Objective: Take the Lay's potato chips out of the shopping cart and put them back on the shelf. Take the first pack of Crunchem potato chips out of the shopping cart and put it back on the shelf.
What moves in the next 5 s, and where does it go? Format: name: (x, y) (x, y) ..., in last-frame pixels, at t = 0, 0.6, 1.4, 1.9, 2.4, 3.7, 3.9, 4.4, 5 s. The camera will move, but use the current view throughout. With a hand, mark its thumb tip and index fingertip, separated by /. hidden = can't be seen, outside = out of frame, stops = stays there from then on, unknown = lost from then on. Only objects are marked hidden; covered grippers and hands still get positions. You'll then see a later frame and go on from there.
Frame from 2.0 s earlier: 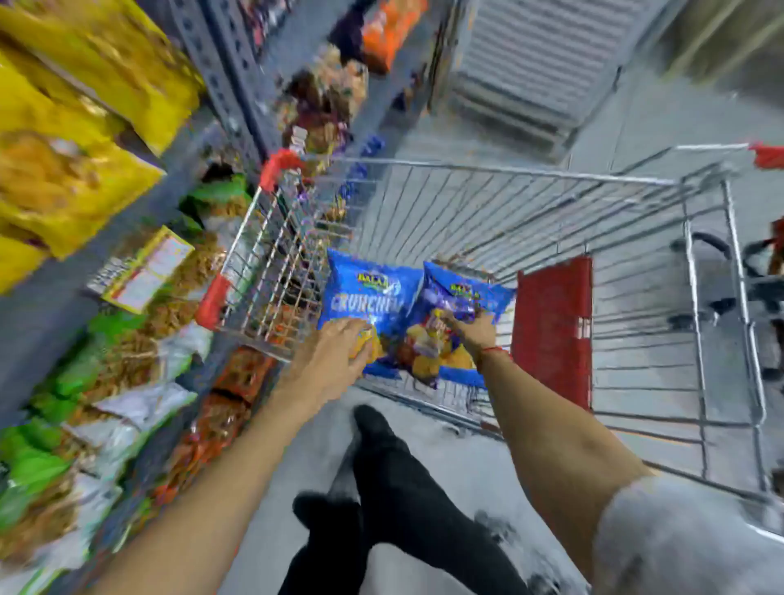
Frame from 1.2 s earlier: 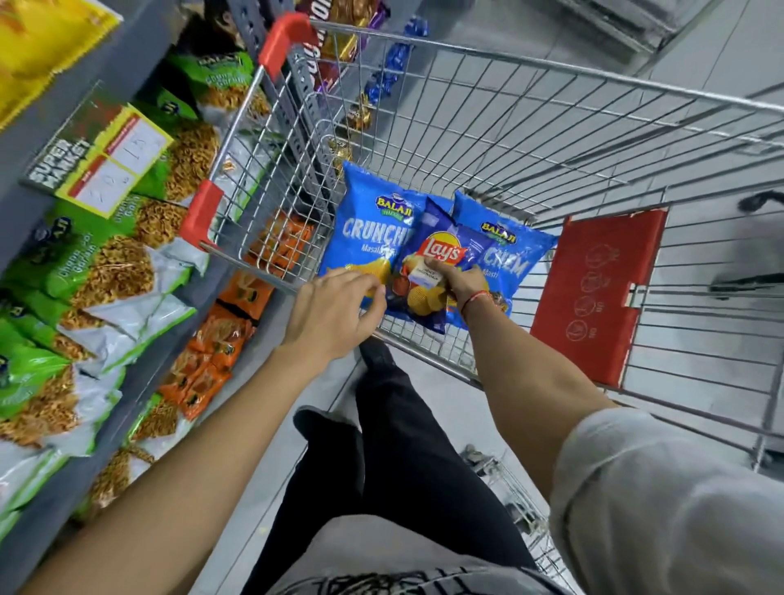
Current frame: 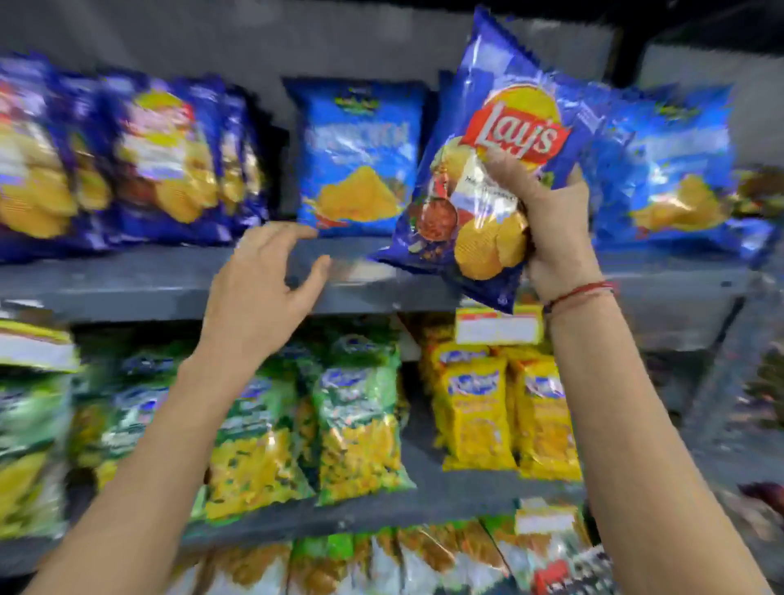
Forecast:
dark blue Lay's chips bag: (496, 174) (196, 175) (179, 181) stops
blue Balaji Crunchem chips bag: outside outside outside outside outside outside outside (732, 148) (539, 167)
left hand: (327, 259)/(314, 237) (218, 300)/(187, 278) (413, 351)/(404, 325) outside/(634, 582) outside outside/(761, 567) outside (708, 150)/(646, 157) (526, 159)/(506, 169)
right hand: (478, 170)/(498, 152) (156, 157)/(210, 142) (496, 247)/(504, 248) outside outside outside outside (768, 120)/(769, 117) (558, 143)/(569, 144)

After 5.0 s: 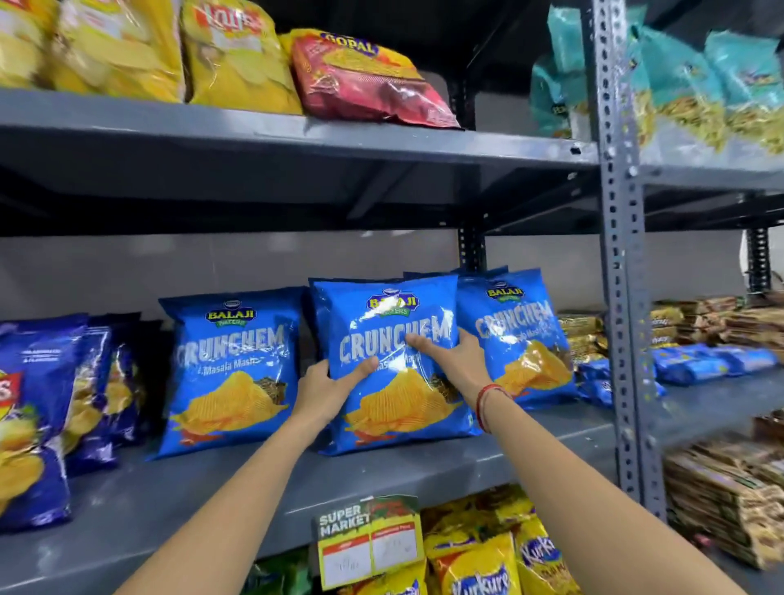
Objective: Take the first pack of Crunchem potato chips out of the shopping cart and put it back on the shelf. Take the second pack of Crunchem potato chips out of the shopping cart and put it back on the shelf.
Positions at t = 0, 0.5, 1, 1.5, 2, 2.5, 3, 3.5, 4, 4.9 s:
blue Balaji Crunchem chips bag: hidden hidden hidden hidden hidden outside outside (587, 475) (296, 335) (236, 387)
left hand: (377, 358)/(366, 365) (425, 385)/(408, 361) outside outside outside outside outside (530, 507)/(509, 470) (241, 362)/(233, 340) (198, 391)/(178, 393)
right hand: (405, 339)/(418, 336) (492, 363)/(507, 356) outside unknown

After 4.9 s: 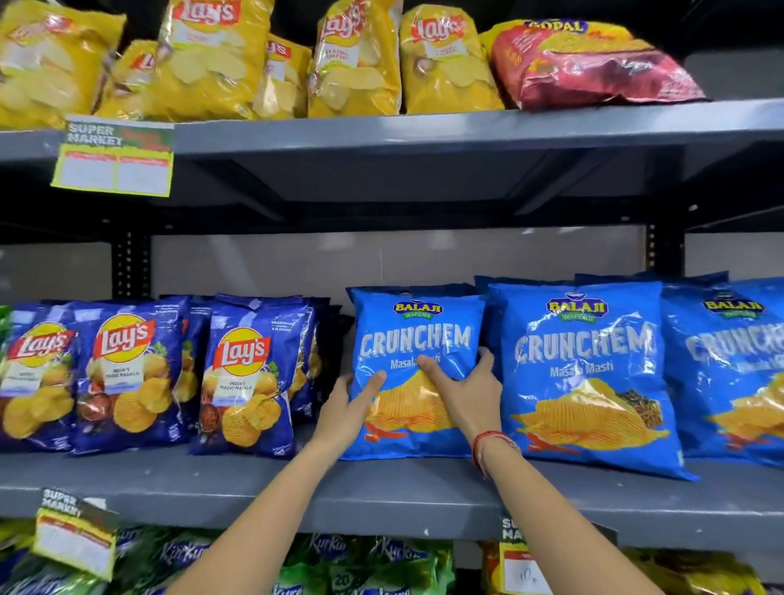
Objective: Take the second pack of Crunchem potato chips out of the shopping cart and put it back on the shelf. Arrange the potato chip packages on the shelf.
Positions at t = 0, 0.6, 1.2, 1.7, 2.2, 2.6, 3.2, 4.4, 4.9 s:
dark blue Lay's chips bag: (249, 378) (251, 377) (247, 362) (242, 366) (235, 371) stops
left hand: (385, 372)/(364, 370) (245, 470)/(220, 435) (223, 486)/(215, 473) (220, 490)/(214, 474) (221, 480)/(214, 458) (348, 348)/(343, 351) (388, 347)/(385, 348) (419, 337)/(399, 310) (566, 364)/(500, 354)
right hand: (416, 357)/(472, 347) (248, 396)/(307, 354) (212, 420)/(254, 386) (205, 427)/(260, 413) (252, 404)/(288, 389) (426, 346)/(468, 338) (427, 328)/(442, 337) (486, 326)/(518, 300) (650, 334)/(657, 349)

